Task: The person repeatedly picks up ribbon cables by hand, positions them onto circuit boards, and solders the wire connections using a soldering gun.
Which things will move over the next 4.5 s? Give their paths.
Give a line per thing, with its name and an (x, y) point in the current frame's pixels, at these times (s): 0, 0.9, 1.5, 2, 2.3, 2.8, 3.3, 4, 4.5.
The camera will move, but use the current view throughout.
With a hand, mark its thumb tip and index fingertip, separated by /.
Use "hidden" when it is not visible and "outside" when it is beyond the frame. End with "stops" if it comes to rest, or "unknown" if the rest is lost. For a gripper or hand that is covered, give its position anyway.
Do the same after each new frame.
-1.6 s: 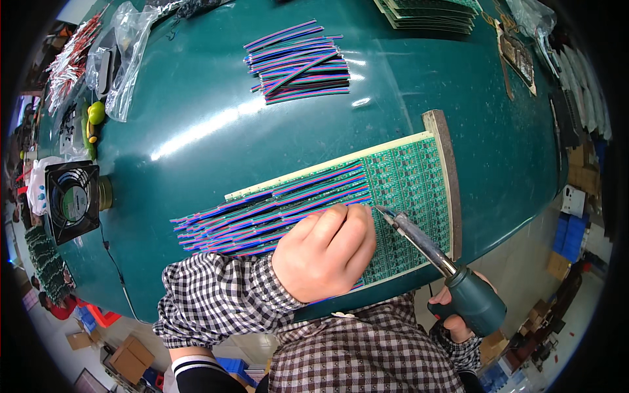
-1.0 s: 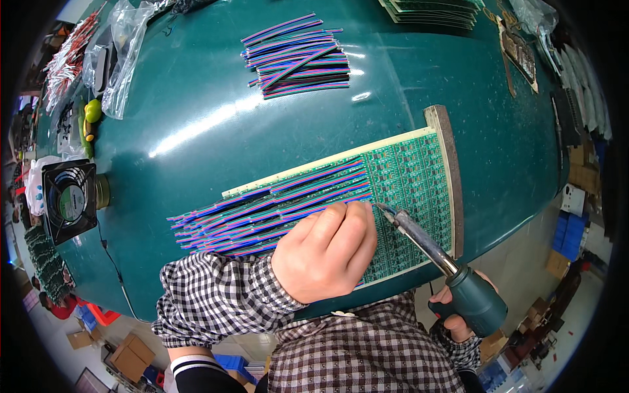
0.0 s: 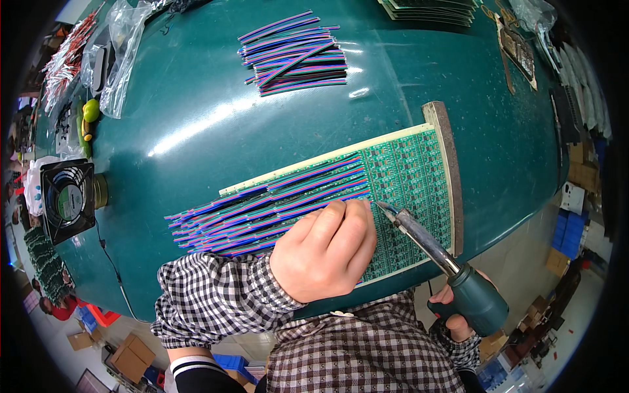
green soldering gun: (466, 280) (470, 279) (516, 213) (511, 205) (512, 203) (518, 214) (498, 274) (470, 285) (469, 285)
multicolored ribbon cable: (359, 197) (358, 198) (332, 204) stops
multicolored ribbon cable: (295, 63) (295, 63) (295, 63) (309, 54) (314, 112) (371, 220) (361, 208) stops
left hand: (346, 229)/(362, 205) (346, 228)/(363, 207) (315, 258)/(350, 228) (301, 70)/(303, 54) (325, 99)/(329, 89) (346, 222)/(363, 212) (350, 237)/(366, 214) (352, 234)/(361, 217) (353, 231)/(359, 222)
right hand: (438, 326)/(438, 293) (440, 321)/(440, 292) (528, 219)/(501, 205) (524, 223)/(492, 204) (525, 221)/(494, 202) (531, 225)/(496, 209) (493, 316)/(476, 256) (446, 329)/(443, 295) (442, 330)/(442, 295)

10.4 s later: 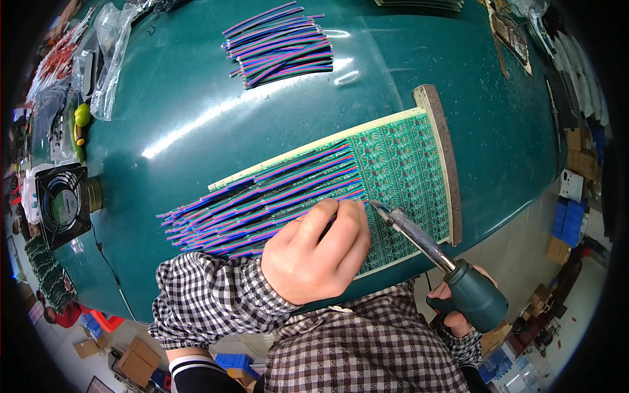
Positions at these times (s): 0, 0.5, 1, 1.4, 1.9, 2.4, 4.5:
green soldering gun: (462, 277) (468, 269) (518, 167) (513, 163) (512, 168) (514, 166) (471, 277)
multicolored ribbon cable: (354, 197) (352, 190) (349, 180) (327, 205) stops
multicolored ribbon cable: hidden hidden hidden hidden hidden (251, 69) (360, 203)
left hand: (342, 232)/(353, 209) (342, 221)/(356, 199) (369, 229)/(366, 206) (236, 100)/(238, 75) (297, 61)/(292, 54) (267, 64)/(279, 47) (347, 242)/(364, 209)
right hand: (438, 322)/(437, 289) (445, 313)/(439, 282) (534, 172)/(501, 156) (526, 172)/(496, 160) (524, 179)/(495, 167) (526, 176)/(496, 163) (454, 322)/(445, 285)

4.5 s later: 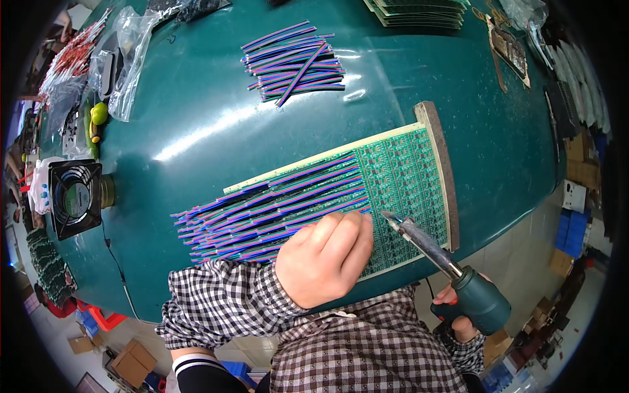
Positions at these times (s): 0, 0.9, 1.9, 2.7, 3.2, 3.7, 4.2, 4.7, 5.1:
right hand: (451, 326)/(443, 292) (441, 326)/(442, 290) (441, 329)/(438, 297) (444, 328)/(439, 293) (439, 328)/(439, 296) (442, 331)/(439, 295) (444, 331)/(437, 301) (442, 327)/(437, 300) (437, 327)/(436, 298)

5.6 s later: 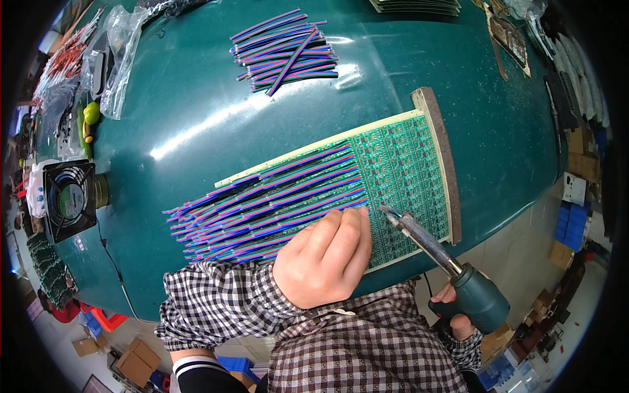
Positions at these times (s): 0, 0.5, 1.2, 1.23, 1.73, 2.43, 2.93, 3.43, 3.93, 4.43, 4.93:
green soldering gun: (467, 281) (513, 185) (509, 175) (508, 173) (512, 178) (518, 233) (503, 262) (468, 282) (462, 281) (469, 283) (468, 284)
multicolored ribbon cable: (358, 204) (346, 208) (330, 214) stops
multicolored ribbon cable: (292, 62) (292, 62) (298, 35) (295, 36) (274, 150) (361, 213) stops
left hand: (347, 236)/(358, 212) (327, 203)/(343, 167) (292, 55)/(296, 45) (291, 55)/(296, 45) (293, 130)/(308, 101) (342, 235)/(363, 213) (348, 240)/(363, 218) stops
right hand: (445, 325)/(440, 293) (523, 184)/(496, 173) (521, 176)/(491, 165) (519, 176)/(493, 167) (527, 188)/(494, 176) (531, 252)/(497, 224) (512, 299)/(474, 254) (448, 324)/(446, 292) (440, 322)/(441, 294) (451, 326)/(441, 290) (448, 326)/(441, 297)

